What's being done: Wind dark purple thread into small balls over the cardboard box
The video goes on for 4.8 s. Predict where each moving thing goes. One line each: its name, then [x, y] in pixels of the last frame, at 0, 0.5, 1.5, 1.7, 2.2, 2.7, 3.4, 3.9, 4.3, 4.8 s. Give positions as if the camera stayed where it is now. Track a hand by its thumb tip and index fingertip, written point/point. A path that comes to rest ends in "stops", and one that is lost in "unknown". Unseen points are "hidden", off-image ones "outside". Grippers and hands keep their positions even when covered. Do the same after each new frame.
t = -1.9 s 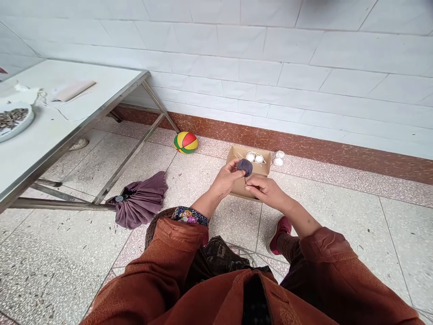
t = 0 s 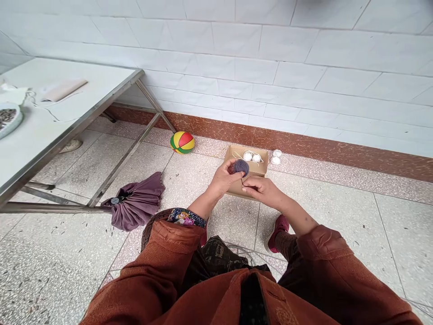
dark purple yarn ball: [241, 168] [243, 170] [249, 174] [246, 167] [268, 170] [249, 148] [248, 154] [248, 164] [249, 161] [243, 157]
right hand: [243, 188]/[245, 192] [257, 165]/[257, 170] [252, 172]/[249, 175] [247, 182]/[244, 184] [273, 157]/[272, 162] [252, 173]/[249, 176] [252, 163]/[250, 166] [256, 154]/[254, 158] [254, 157]/[253, 163] [249, 166]/[247, 170]

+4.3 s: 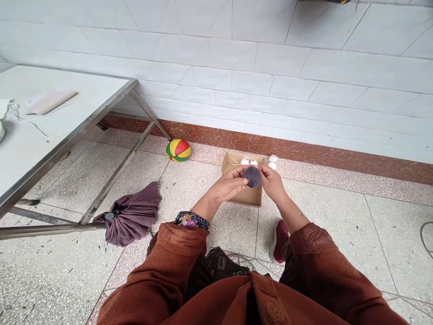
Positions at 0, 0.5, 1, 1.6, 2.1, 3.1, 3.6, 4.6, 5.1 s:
dark purple yarn ball: [252, 177] [245, 171] [258, 184] [247, 175] [251, 180] [249, 176] [253, 176] [254, 183] [246, 172]
left hand: [250, 180]/[255, 167] [249, 176]/[249, 164] [260, 190]/[262, 172] [246, 177]/[249, 167] [253, 185]/[255, 174] [250, 180]/[250, 169] [249, 178]/[255, 170] [252, 185]/[255, 170] [245, 175]/[245, 167]
right hand: [255, 171]/[254, 175] [251, 182]/[250, 185] [260, 170]/[259, 173] [252, 180]/[250, 183] [257, 177]/[255, 180] [258, 177]/[258, 180] [257, 173]/[256, 178] [262, 171]/[261, 176] [250, 180]/[249, 184]

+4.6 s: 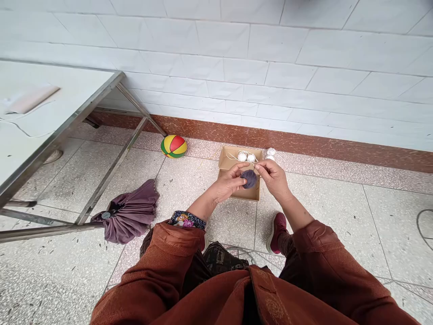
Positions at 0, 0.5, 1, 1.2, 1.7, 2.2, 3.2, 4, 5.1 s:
dark purple yarn ball: [248, 179] [240, 168] [242, 175] [249, 178] [238, 166] [246, 176] [235, 170] [235, 168] [238, 172]
left hand: [247, 181]/[249, 165] [239, 170]/[239, 162] [245, 179]/[246, 170] [247, 181]/[251, 168] [237, 170]/[237, 158] [247, 180]/[249, 167] [239, 173]/[238, 163] [237, 172]/[237, 161] [240, 176]/[240, 169]
right hand: [256, 166]/[256, 171] [245, 175]/[245, 180] [249, 176]/[248, 180] [254, 167]/[255, 172] [245, 175]/[243, 179] [255, 167]/[255, 172] [243, 180]/[242, 183] [242, 183]/[242, 187] [245, 186]/[244, 190]

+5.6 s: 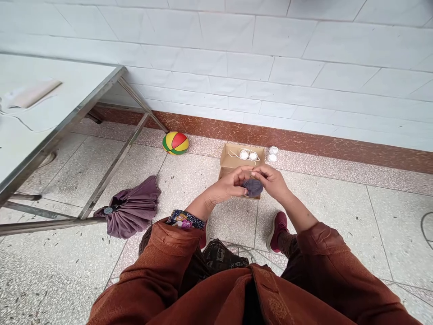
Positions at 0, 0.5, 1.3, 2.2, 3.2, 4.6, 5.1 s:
dark purple yarn ball: [253, 186] [243, 177] [246, 176] [245, 183] [242, 178] [241, 177] [241, 171]
left hand: [248, 193]/[255, 170] [244, 182]/[248, 174] [242, 177]/[250, 168] [255, 188]/[250, 180] [243, 176]/[243, 172] [246, 183]/[245, 169] [243, 175]/[242, 166]
right hand: [253, 173]/[252, 177] [248, 182]/[247, 185] [254, 177]/[251, 178] [250, 186]/[249, 189] [248, 188]/[246, 192] [249, 182]/[249, 185] [246, 184]/[246, 189]

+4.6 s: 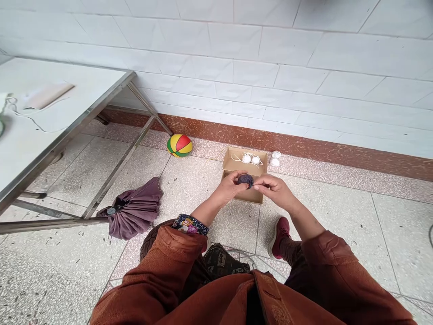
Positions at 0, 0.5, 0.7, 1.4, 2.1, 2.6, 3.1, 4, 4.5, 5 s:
dark purple yarn ball: [245, 181] [245, 175] [245, 177] [244, 176] [254, 179] [251, 186] [258, 187] [250, 185] [255, 186] [246, 182]
left hand: [250, 187]/[249, 173] [247, 179]/[247, 170] [249, 184]/[248, 171] [248, 180]/[243, 166] [252, 186]/[255, 170] [254, 193]/[254, 176] [255, 189]/[262, 178] [256, 194]/[258, 178] [253, 188]/[260, 178] [251, 190]/[251, 172]
right hand: [254, 186]/[253, 189] [250, 188]/[250, 193] [253, 191]/[252, 194] [246, 191]/[248, 196] [257, 180]/[256, 184] [262, 183]/[261, 185] [258, 182]/[258, 187] [259, 190]/[257, 192] [259, 183]/[256, 187] [259, 188]/[256, 189]

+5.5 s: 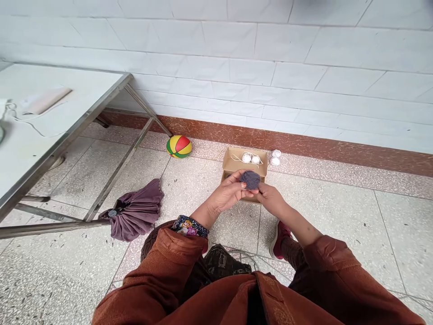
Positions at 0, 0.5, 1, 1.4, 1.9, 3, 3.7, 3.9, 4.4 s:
dark purple yarn ball: [250, 181] [247, 183] [253, 182] [248, 185] [252, 183] [245, 181] [250, 180] [244, 181] [259, 196]
left hand: [248, 185]/[252, 174] [253, 190]/[249, 178] [253, 189]/[254, 176] [251, 193]/[252, 178] [254, 190]/[254, 178] [249, 186]/[248, 176] [251, 186]/[249, 173] [248, 187]/[243, 173] [257, 202]/[259, 181]
right hand: [251, 190]/[248, 191] [259, 187]/[253, 188] [255, 187]/[251, 189] [258, 190]/[256, 193] [255, 187]/[254, 190] [252, 193]/[249, 196] [255, 188]/[253, 190] [252, 197]/[249, 200] [259, 181]/[259, 185]

